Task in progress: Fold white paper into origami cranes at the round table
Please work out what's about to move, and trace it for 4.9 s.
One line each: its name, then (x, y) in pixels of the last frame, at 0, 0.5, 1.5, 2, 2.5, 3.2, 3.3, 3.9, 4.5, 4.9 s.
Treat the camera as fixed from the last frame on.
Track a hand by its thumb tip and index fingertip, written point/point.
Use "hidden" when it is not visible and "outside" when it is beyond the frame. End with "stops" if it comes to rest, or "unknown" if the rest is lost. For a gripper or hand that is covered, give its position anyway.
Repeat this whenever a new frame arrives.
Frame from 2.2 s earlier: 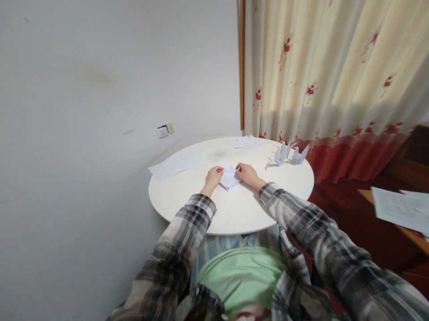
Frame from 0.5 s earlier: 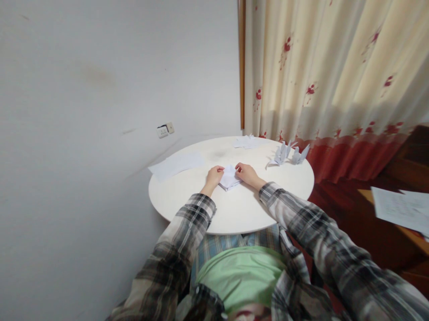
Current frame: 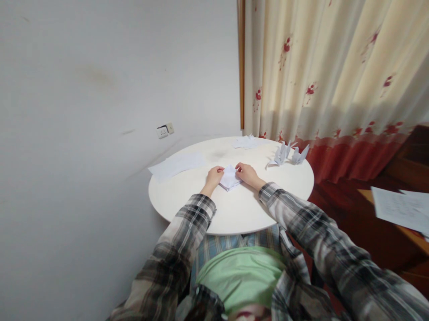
right hand: (239, 173)/(235, 170) (238, 173)/(235, 170) (238, 172)/(235, 170) (238, 173)/(235, 170) (237, 173)/(235, 170) (238, 173)/(234, 170) (238, 174)/(234, 170) (237, 174)/(234, 172) (232, 177)/(231, 171) (228, 183)/(229, 171)

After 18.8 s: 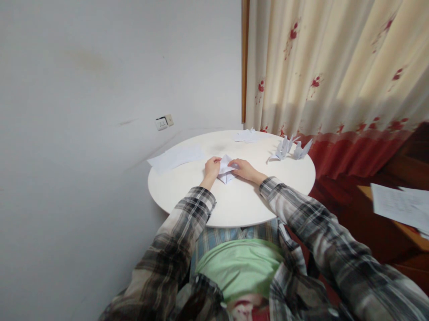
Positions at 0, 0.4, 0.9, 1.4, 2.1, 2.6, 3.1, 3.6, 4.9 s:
left hand: (218, 163)/(222, 160) (218, 160)/(222, 159) (221, 153)/(225, 158) (229, 161)/(227, 159) (224, 158)/(225, 160) (221, 157)/(224, 158) stops
right hand: (233, 171)/(228, 167) (231, 164)/(229, 166) (237, 157)/(238, 162) (238, 157)/(239, 162) (238, 157)/(239, 162) (237, 158)/(238, 164) (237, 159)/(238, 164) (236, 161)/(237, 164) (235, 165)/(236, 166)

